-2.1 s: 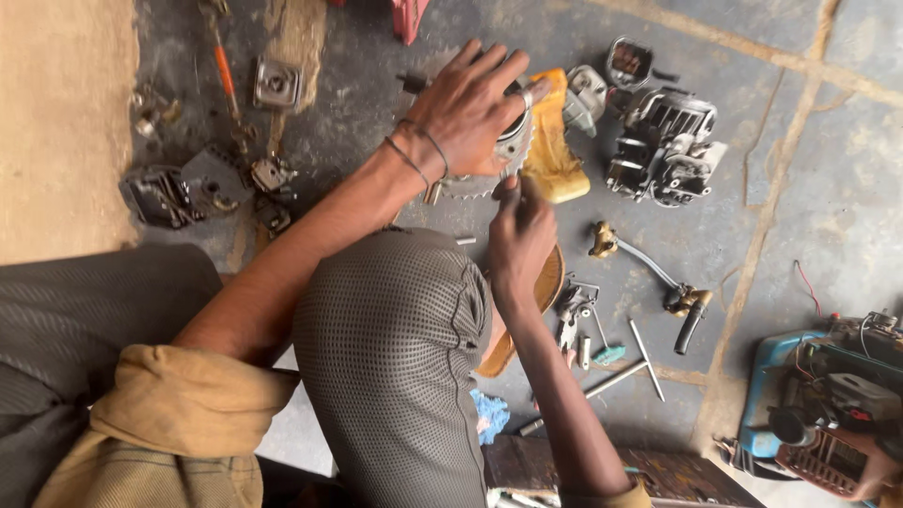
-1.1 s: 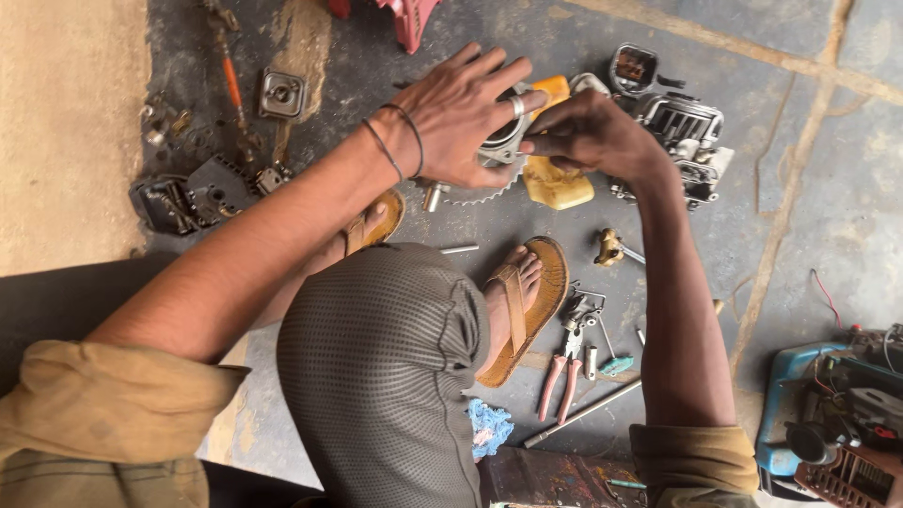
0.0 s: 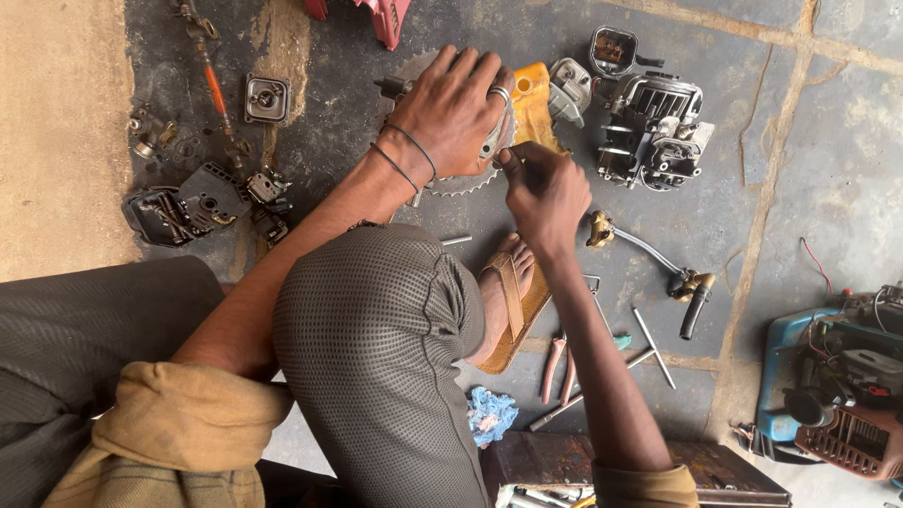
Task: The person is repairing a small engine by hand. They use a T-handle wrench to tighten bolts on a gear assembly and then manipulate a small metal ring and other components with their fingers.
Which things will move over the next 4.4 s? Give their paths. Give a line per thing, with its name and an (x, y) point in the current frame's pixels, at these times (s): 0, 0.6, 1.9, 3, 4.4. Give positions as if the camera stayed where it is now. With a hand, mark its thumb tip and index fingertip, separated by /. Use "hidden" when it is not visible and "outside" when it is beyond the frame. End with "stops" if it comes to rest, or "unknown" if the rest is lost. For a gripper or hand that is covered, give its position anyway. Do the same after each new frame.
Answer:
grey metal gearbox housing: (463, 138) (463, 134) (493, 111) (459, 107) (444, 128)
small metal wrench: (498, 162) (488, 179) hidden hidden hidden
left hand: (483, 148)/(478, 101) (482, 144)/(483, 100) (447, 29)/(451, 6) (376, 18)/(409, 13) (459, 197)/(437, 62)
right hand: (500, 154)/(511, 159) (493, 182)/(494, 176) (789, 235)/(860, 168) (498, 163)/(466, 68) (442, 171)/(468, 78)

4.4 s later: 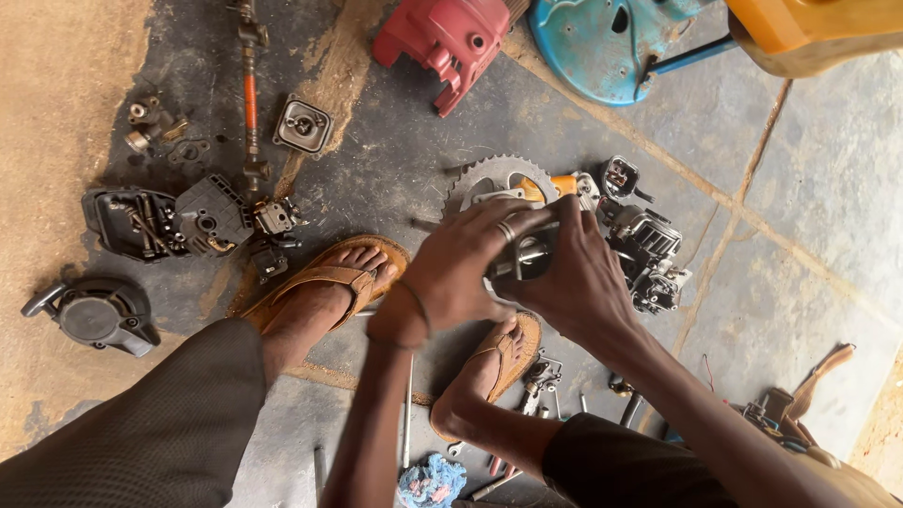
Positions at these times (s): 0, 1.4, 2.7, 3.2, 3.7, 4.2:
left hand: (520, 320)/(548, 208) (515, 281)/(542, 194) (522, 285)/(545, 194) (521, 286)/(547, 195) (505, 280)/(537, 190) (519, 300)/(533, 189)
right hand: (504, 287)/(550, 215) (589, 232)/(594, 204) (646, 302)/(642, 281) (641, 304)/(637, 277) (607, 293)/(613, 211) (569, 322)/(578, 195)

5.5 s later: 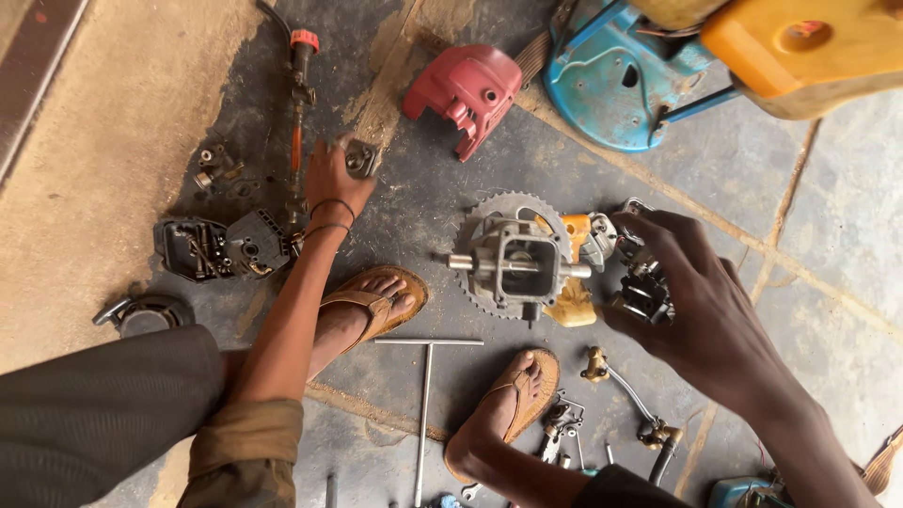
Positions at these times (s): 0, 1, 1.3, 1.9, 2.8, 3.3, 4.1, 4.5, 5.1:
grey metal gearbox housing: (518, 265) (518, 265) (518, 265) (518, 265) (531, 258) (499, 239) (506, 241) stops
square metal cover plate: (358, 158) (687, 439) (518, 482) (511, 473) (542, 230) hidden hidden hidden hidden
left hand: (372, 180)/(352, 132) (611, 463)/(699, 364) (474, 476)/(566, 421) (473, 501)/(549, 410) (555, 265)/(509, 221) (539, 220)/(499, 164) (505, 260)/(501, 185) (479, 235)/(492, 204) (477, 246)/(488, 210)
right hand: (603, 312)/(622, 215) (789, 507)/(745, 442) (601, 460)/(569, 395) (492, 392)/(467, 376) (413, 339)/(399, 340) (402, 337)/(386, 340) (404, 337)/(385, 339) (403, 337)/(382, 339) (406, 338)/(396, 331)

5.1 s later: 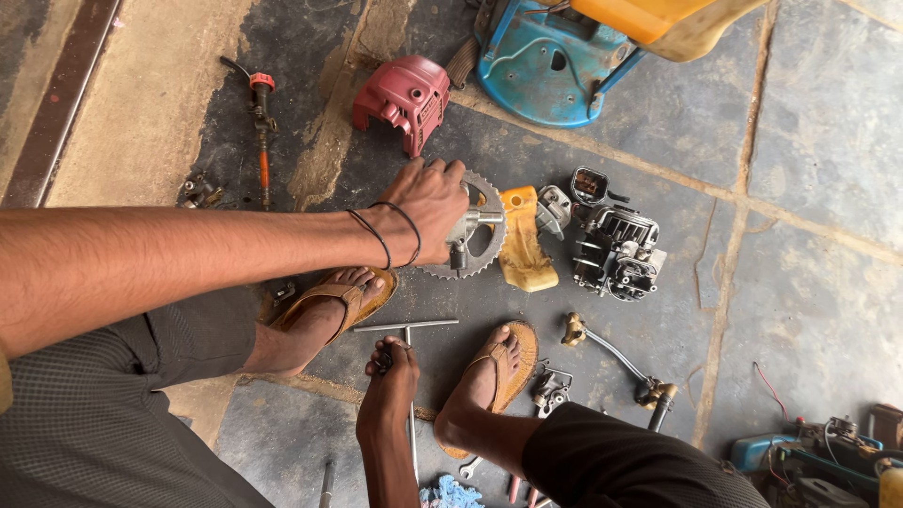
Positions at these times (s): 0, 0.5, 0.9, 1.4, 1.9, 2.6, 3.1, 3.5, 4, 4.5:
grey metal gearbox housing: (457, 231) (469, 233) (465, 229) (465, 229) (468, 227) (475, 231) stops
handful of small dark bolts: (384, 357) (403, 345) (420, 341) hidden hidden hidden hidden hidden hidden hidden
left hand: (430, 241)/(434, 209) (440, 241)/(445, 212) (445, 243)/(444, 216) (442, 243)/(465, 193) (458, 258)/(489, 190) (464, 240)/(496, 227) (465, 244)/(496, 225) (467, 246)/(492, 232) (471, 244)/(503, 216) (468, 243)/(505, 222)
right hand: (396, 344)/(386, 340) (410, 336)/(404, 326) (430, 320)/(419, 306) (471, 306)/(474, 300) (541, 277)/(542, 270) (493, 250)/(499, 242) (499, 256)/(509, 247) (494, 252)/(499, 239) (499, 227)/(509, 248) (494, 254)/(506, 237)

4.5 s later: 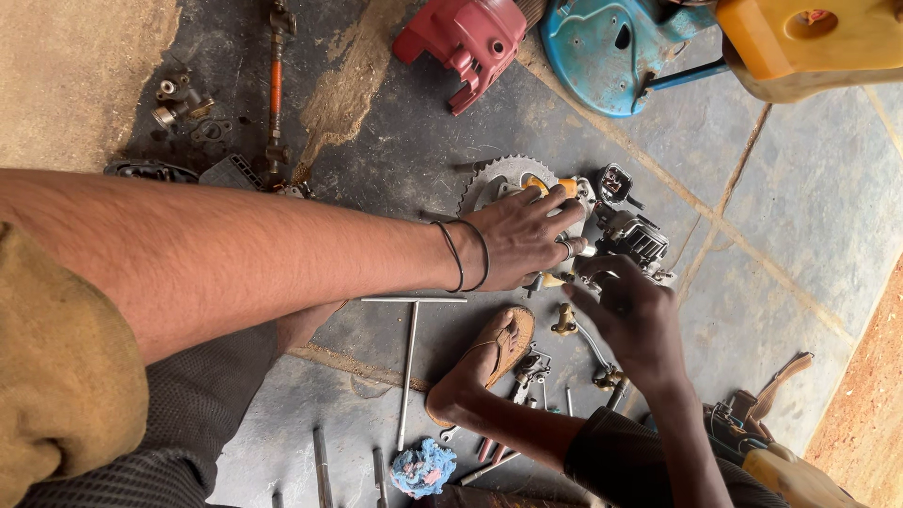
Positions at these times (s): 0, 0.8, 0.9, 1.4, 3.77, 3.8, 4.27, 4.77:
grey metal gearbox housing: (550, 251) (549, 251) (551, 251) (552, 252) (522, 198) (522, 197) (514, 211) (503, 228)
left hand: (529, 257)/(574, 243) (525, 269)/(575, 243) (524, 266)/(575, 242) (521, 256)/(577, 240) (468, 287)/(545, 268) (467, 290)/(543, 271) unknown
right hand: (571, 289)/(583, 269) (562, 289)/(568, 277) (563, 289)/(568, 274) (560, 292)/(576, 281) (521, 242)/(520, 250) (521, 242)/(521, 248) unknown

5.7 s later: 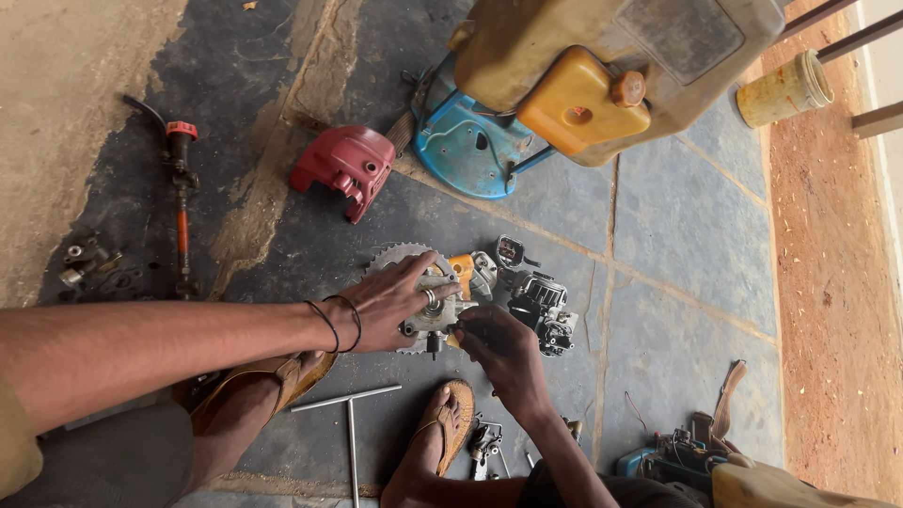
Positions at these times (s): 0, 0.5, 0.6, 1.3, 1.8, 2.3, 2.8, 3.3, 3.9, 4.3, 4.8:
small metal wrench: (459, 327) (463, 342) (460, 343) (423, 338) hidden hidden hidden hidden (408, 334) (409, 324) hidden
left hand: (408, 339)/(451, 282) (413, 341)/(442, 261) (411, 343)/(441, 264) (415, 345)/(441, 268) stops
right hand: (457, 335)/(461, 322) (439, 338)/(442, 319) (434, 339)/(436, 315) (419, 344)/(414, 323) (407, 335)/(424, 326) (406, 342)/(418, 330) (410, 340)/(422, 333) (407, 343)/(406, 331) (417, 337)/(407, 321) (406, 335)/(413, 329) (406, 344)/(409, 326)

